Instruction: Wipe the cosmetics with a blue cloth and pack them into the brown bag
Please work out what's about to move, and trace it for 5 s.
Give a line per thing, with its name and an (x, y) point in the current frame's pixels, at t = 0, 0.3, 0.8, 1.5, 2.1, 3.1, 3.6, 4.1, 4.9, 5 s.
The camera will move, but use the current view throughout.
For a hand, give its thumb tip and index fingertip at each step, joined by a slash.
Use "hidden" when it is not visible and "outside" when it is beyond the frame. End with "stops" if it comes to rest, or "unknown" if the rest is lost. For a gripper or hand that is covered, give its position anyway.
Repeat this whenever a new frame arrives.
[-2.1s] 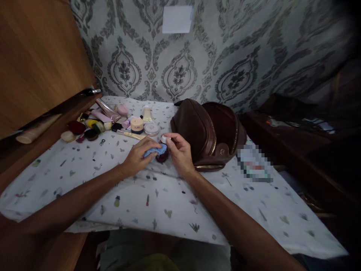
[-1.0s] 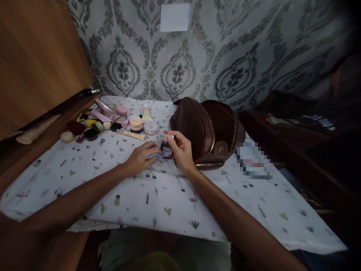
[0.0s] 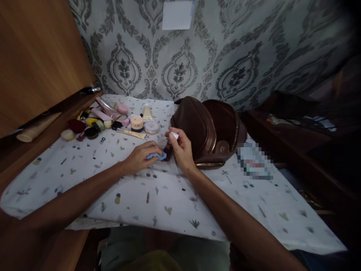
blue cloth: (157, 156) (158, 153) (156, 149) (153, 149) (153, 153) (153, 156) (151, 156) (152, 156) (150, 158) (151, 158)
dark red bottle with white cap: (169, 150) (167, 152) (165, 152) (164, 153) (166, 153) (168, 150) (163, 153) (160, 156) stops
left hand: (159, 155)/(162, 156) (159, 154)/(162, 154) (157, 150)/(162, 148) (157, 146)/(160, 140) (159, 150)/(153, 154) (160, 153)/(152, 158) (160, 147)/(156, 154) (163, 144)/(164, 146) (160, 138)/(156, 150) (161, 140)/(157, 152)
right hand: (170, 133)/(168, 130) (166, 136)/(164, 133) (169, 135)/(165, 133) (165, 138)/(159, 132) (167, 136)/(161, 132) (174, 132)/(170, 133) (169, 135)/(166, 137) (166, 138)/(161, 138) stops

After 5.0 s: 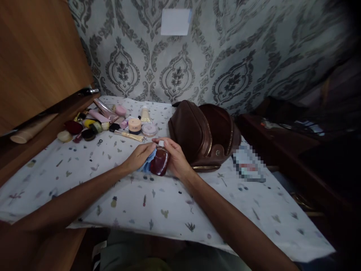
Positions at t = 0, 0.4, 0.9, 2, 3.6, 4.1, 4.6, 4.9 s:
blue cloth: (148, 161) (148, 163) (149, 165) (158, 166) (164, 144) stops
dark red bottle with white cap: (160, 160) (159, 160) (161, 159) (169, 150) (210, 118) (204, 121) stops
left hand: (158, 143)/(154, 155) (160, 147)/(163, 149) (162, 147)/(158, 157) (168, 162)/(171, 149) unknown
right hand: (163, 141)/(157, 141) (164, 140)/(158, 141) (165, 139)/(161, 142) (169, 139)/(169, 132) (220, 106)/(211, 105) (204, 114)/(196, 108) (208, 111)/(198, 110) (204, 114)/(195, 109)

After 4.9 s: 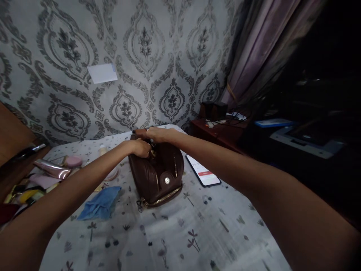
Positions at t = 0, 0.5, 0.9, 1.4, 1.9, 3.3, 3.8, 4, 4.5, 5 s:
blue cloth: (100, 203) (100, 203) (100, 203) (100, 203) (100, 203) (64, 199) (79, 186) (78, 187) (85, 183) (92, 179)
cream tube with white cap: (103, 151) (103, 151) (103, 151) (103, 151) (103, 151) (103, 151) (103, 151) (103, 151) (106, 157) (111, 148)
left hand: (147, 156)/(148, 154) (145, 151)/(150, 149) (147, 150)/(147, 149) (146, 148)/(147, 148) (147, 149)/(151, 146) (84, 186)/(88, 188) (90, 177)/(90, 172) (88, 177)/(89, 173) (105, 152)/(101, 151) (112, 152)/(108, 148)

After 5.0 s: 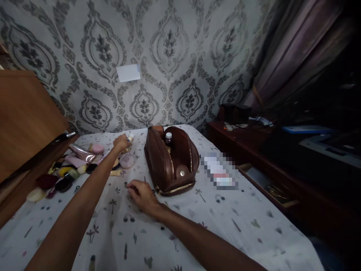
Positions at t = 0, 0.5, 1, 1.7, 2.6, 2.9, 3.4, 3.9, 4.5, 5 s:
blue cloth: (121, 161) (128, 158) (112, 178) (115, 182) (123, 186) (116, 185) (117, 182) (110, 187) (99, 194) (112, 200)
cream tube with white cap: (129, 141) (132, 152) (128, 178) (128, 178) (127, 182) (124, 184) (123, 182) (120, 184) (119, 190) (124, 189)
left hand: (130, 144)/(127, 141) (127, 156)/(131, 150) (119, 175)/(119, 171) (118, 177)/(121, 173) (122, 185)/(125, 182) (117, 182)/(118, 183) (117, 181)/(122, 176) (114, 177)/(113, 183) (113, 183)/(112, 186) (125, 195)/(127, 171)
right hand: (130, 190)/(124, 190) (130, 181)/(132, 174) (129, 179)/(133, 174) (128, 180)/(133, 176) (125, 186)/(130, 176) (126, 184)/(131, 176) (124, 188)/(126, 176) (124, 188)/(127, 176) (125, 187)/(129, 175) (126, 184)/(131, 178)

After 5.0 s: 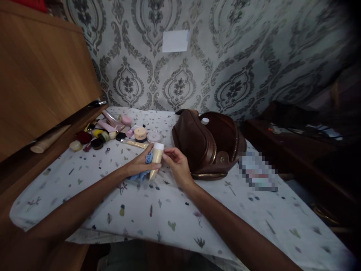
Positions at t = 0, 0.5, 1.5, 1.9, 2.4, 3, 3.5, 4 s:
blue cloth: (143, 167) (141, 167) (147, 161) (141, 162) (140, 163) (144, 162) (155, 161) (154, 162)
cream tube with white cap: (156, 160) (152, 160) (156, 158) (153, 159) (153, 158) (154, 158) (161, 151) (162, 149)
left hand: (161, 164)/(161, 145) (152, 146)/(148, 147) (154, 151)/(153, 143) (150, 143)/(152, 146) (151, 143)/(152, 148) (149, 144)/(153, 139) (166, 174)/(156, 140) (158, 167)/(160, 143)
right hand: (162, 155)/(165, 152) (148, 172)/(153, 152) (155, 163)/(156, 151) (152, 169)/(149, 155) (151, 169)/(154, 151) (153, 167)/(151, 153) (159, 159)/(157, 144) (163, 154)/(162, 142)

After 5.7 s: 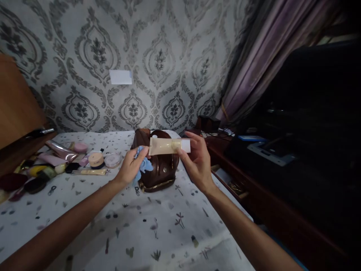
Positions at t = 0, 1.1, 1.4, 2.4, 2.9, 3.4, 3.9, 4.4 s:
blue cloth: (143, 163) (144, 173) stops
cream tube with white cap: (168, 146) (161, 146) (160, 148) (160, 147) (159, 146) (159, 147) hidden hidden
left hand: (148, 147)/(151, 155) (150, 168)/(156, 161) stops
right hand: (177, 149)/(183, 134) (161, 142)/(159, 137) (159, 142)/(157, 136) (161, 139)/(159, 140) (161, 138)/(154, 135) (160, 142)/(154, 139) (154, 138)/(151, 136) (153, 138)/(150, 137)

